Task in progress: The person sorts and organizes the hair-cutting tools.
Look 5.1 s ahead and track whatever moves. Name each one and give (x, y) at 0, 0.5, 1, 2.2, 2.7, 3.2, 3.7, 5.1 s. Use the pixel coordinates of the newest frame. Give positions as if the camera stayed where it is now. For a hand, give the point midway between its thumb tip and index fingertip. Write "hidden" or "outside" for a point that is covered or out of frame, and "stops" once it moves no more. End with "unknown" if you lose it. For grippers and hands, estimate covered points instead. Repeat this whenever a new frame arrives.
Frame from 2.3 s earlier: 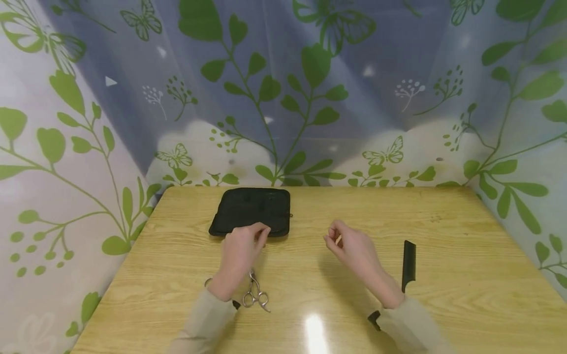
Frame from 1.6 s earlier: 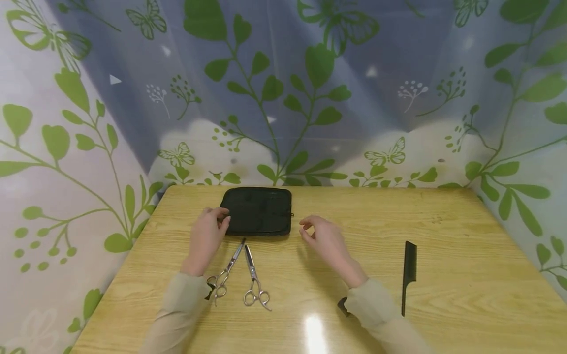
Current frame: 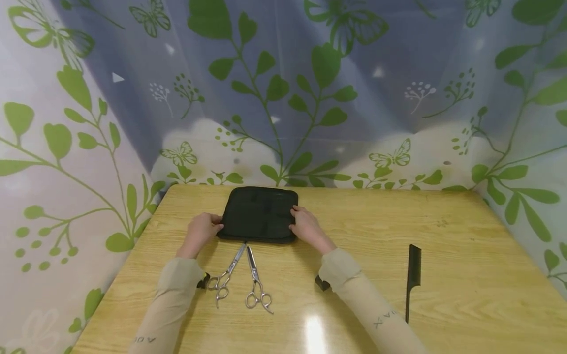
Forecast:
open black zippered tool case: (260, 213) (262, 214) (269, 215) (282, 219) (288, 220) (294, 222) (297, 222) (313, 227)
left hand: (226, 220) (229, 219) (235, 221) (248, 223) (253, 226) (260, 228) (262, 229) (277, 234)
right hand: (291, 215) (293, 216) (299, 217) (313, 220) (319, 221) (325, 223) (327, 223) (344, 227)

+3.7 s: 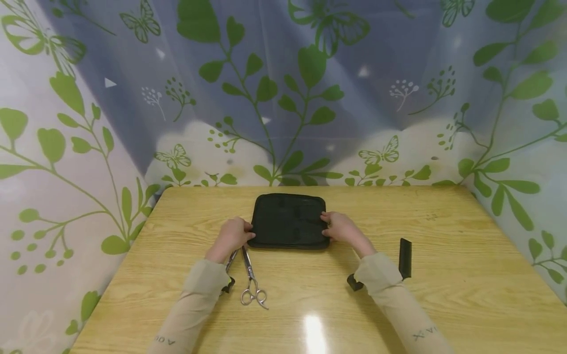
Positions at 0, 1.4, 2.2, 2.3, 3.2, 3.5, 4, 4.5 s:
open black zippered tool case: (290, 220) (305, 224) (309, 227) (309, 228) (311, 233) (313, 235) (313, 237) (315, 241)
left hand: (256, 228) (271, 232) (274, 235) (274, 236) (275, 242) (276, 245) (278, 248) (278, 251)
right hand: (320, 221) (336, 224) (339, 226) (340, 227) (341, 232) (343, 234) (344, 236) (346, 239)

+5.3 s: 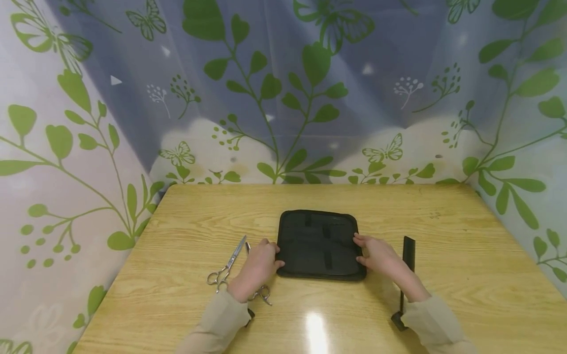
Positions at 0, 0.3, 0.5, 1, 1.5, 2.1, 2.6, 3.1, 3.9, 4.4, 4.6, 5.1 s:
open black zippered tool case: (320, 244) (320, 246) (320, 247) (322, 252) (322, 255) (322, 259) stops
left hand: (282, 253) (282, 255) (283, 257) (283, 261) (282, 265) (282, 270) (282, 272) (282, 274) (281, 264) stops
right hand: (350, 243) (351, 245) (352, 246) (353, 251) (354, 255) (355, 256) (356, 258) (356, 259) (356, 260) (356, 260) (356, 257) (400, 247)

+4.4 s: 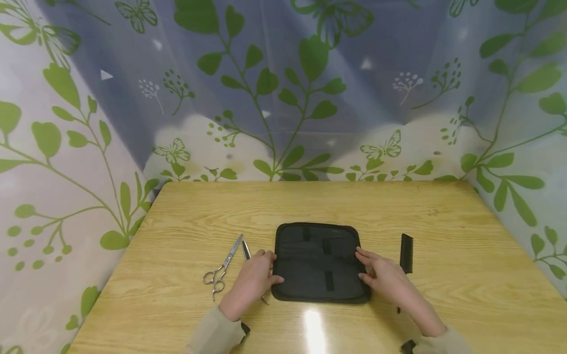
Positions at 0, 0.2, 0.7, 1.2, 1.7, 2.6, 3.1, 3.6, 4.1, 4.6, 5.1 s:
black tail comb: (405, 270) (405, 270) (405, 270) (400, 271) (406, 271) (410, 264) (408, 264) (408, 263) (398, 250) (357, 252) (334, 259)
left hand: (280, 265) (281, 265) (280, 265) (280, 265) (280, 265) (280, 265) (280, 265) (279, 265) (283, 243) (303, 239) (308, 244)
right hand: (353, 259) (354, 255) (397, 245) (390, 251) (390, 250) (393, 249) (389, 246) (390, 243) (374, 231) (338, 236) (325, 249)

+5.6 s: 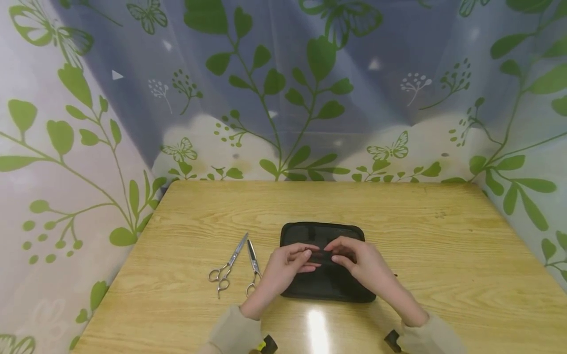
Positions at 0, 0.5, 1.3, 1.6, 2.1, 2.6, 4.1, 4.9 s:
black tail comb: (336, 260) (332, 260) (314, 259) (305, 258) (290, 257) (286, 265) (289, 269) (283, 269)
left hand: (313, 247) (313, 247) (292, 242) (280, 242) (265, 241) (255, 248) (259, 251) (256, 256)
right hand: (327, 251) (326, 251) (348, 249) (354, 250) (352, 261) (351, 266) (351, 266) unknown

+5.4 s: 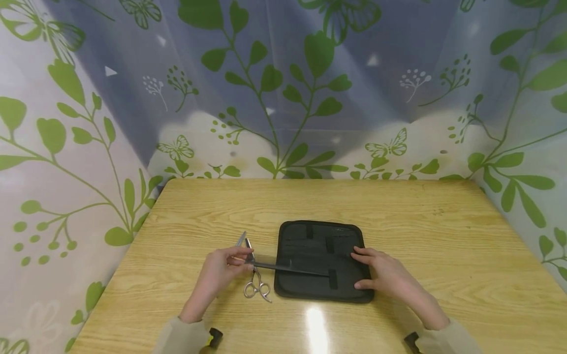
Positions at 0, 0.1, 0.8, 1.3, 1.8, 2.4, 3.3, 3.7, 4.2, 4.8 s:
black tail comb: (282, 267) (282, 267) (295, 272) (307, 273) (316, 274) (320, 275) stops
left hand: (254, 256) (254, 256) (263, 260) (274, 261) (280, 260) (285, 262) (286, 269) (284, 267) stops

